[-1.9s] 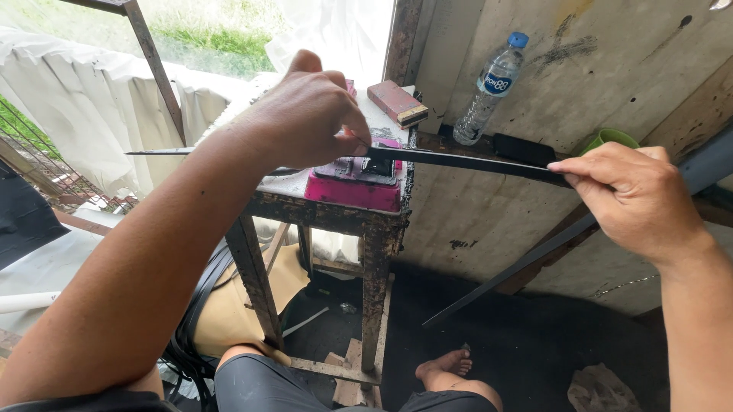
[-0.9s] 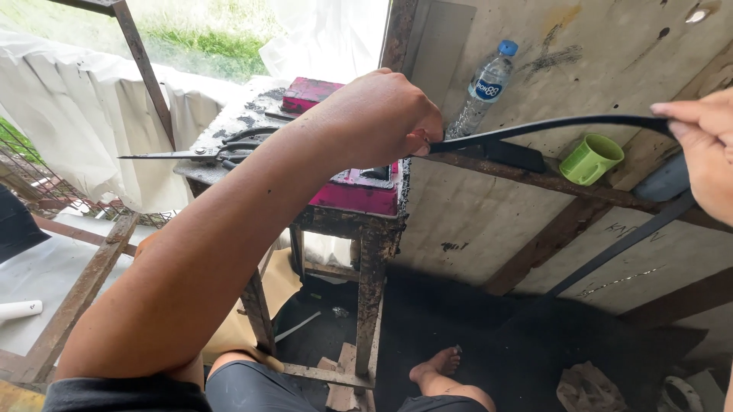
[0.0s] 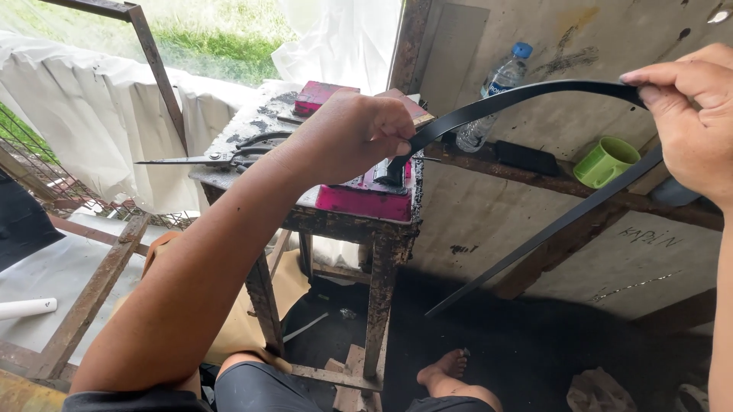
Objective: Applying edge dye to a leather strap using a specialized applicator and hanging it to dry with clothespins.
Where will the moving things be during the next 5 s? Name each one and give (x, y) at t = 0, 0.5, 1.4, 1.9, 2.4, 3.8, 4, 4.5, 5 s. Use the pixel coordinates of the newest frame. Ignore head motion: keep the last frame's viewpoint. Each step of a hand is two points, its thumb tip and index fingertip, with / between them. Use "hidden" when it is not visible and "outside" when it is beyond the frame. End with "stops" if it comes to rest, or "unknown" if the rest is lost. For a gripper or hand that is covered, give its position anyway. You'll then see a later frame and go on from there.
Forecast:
black leather strap: (596, 87) (615, 97) (617, 226) outside outside outside outside outside outside
left hand: (404, 148)/(405, 143) (432, 146)/(435, 142) (578, 107)/(549, 127) outside outside unknown
right hand: (645, 78)/(629, 73) (657, 106)/(643, 94) (617, 249)/(607, 242) unknown

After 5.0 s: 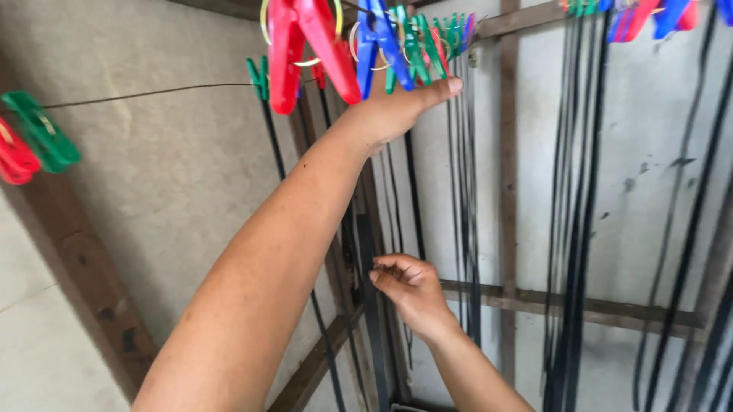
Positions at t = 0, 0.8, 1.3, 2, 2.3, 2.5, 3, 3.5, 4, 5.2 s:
black leather strap: (374, 320) (402, 322) (416, 294) (455, 270) (455, 271) (453, 275) (446, 276) (449, 275) (443, 276) (445, 260)
red clothespin: hidden hidden (399, 42) (397, 50) (398, 53) (401, 53) (399, 56) (422, 45) (428, 50) (430, 50)
left hand: (459, 85)/(429, 54) (395, 83)/(397, 2) (347, 59)/(374, 13) (364, 33)/(389, 22) (385, 37)/(391, 28) (386, 33)/(394, 37) (381, 34)/(400, 22) (400, 45)/(411, 28) (420, 33)/(419, 23) (413, 33)/(399, 31)
right hand: (372, 275)/(372, 264) (399, 264)/(396, 247) (415, 214)/(413, 198) (439, 180)/(438, 153) (436, 173)/(436, 147) (434, 167)/(433, 142) (435, 165)/(435, 138) (434, 165)/(430, 143) (465, 233)/(437, 222) (474, 321)/(452, 317)

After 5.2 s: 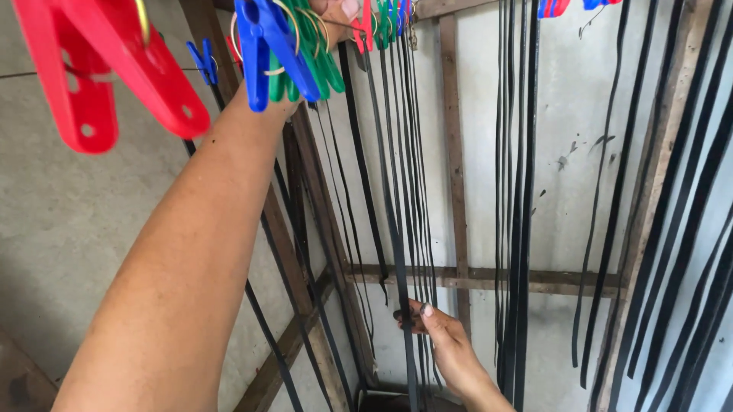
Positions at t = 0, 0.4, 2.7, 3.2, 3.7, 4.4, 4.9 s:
left hand: (342, 6)/(327, 3) (312, 23)/(291, 34) unknown

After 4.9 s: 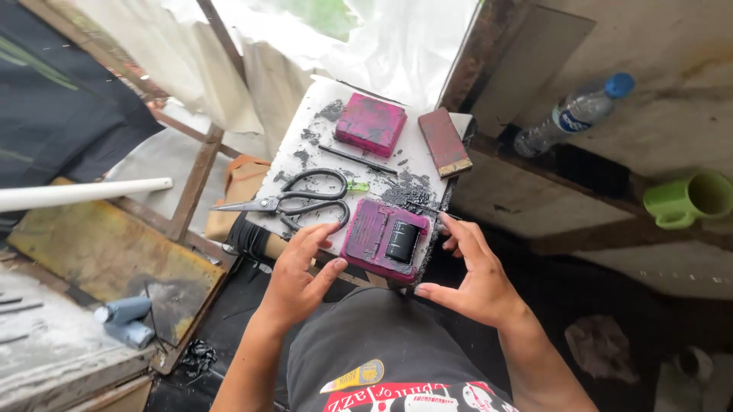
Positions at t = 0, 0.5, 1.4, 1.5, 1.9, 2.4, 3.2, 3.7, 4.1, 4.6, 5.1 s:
left hand: (344, 261)/(336, 225) (348, 252)/(353, 226) (349, 250)/(356, 226) (349, 249)/(356, 226) (348, 249)/(357, 227) (347, 250)/(357, 229) (351, 252)/(354, 237) (350, 250)/(355, 236) (334, 261)/(333, 244) (323, 311)/(325, 316) (322, 324)/(327, 309)
right hand: (420, 288)/(446, 216) (415, 285)/(433, 219) (412, 277)/(429, 218) (412, 277)/(429, 219) (413, 276)/(429, 219) (413, 274)/(427, 219) (410, 274)/(428, 215) (411, 272)/(428, 217) (449, 264)/(465, 226) (440, 334)/(446, 340) (444, 338)/(444, 338)

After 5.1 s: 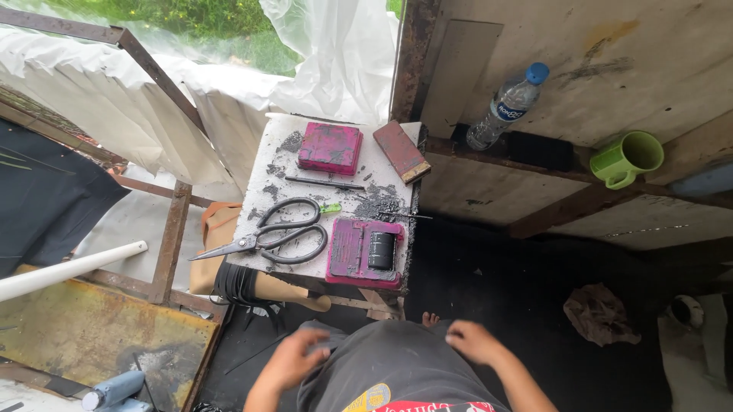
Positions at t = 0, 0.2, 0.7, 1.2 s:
left hand: (326, 352)/(329, 336) (304, 304)/(299, 279) (336, 268)/(333, 245) (336, 270)/(336, 252)
right hand: (447, 338)/(448, 338) (436, 291)/(436, 265) (402, 275)/(408, 223) (404, 275)/(403, 226)

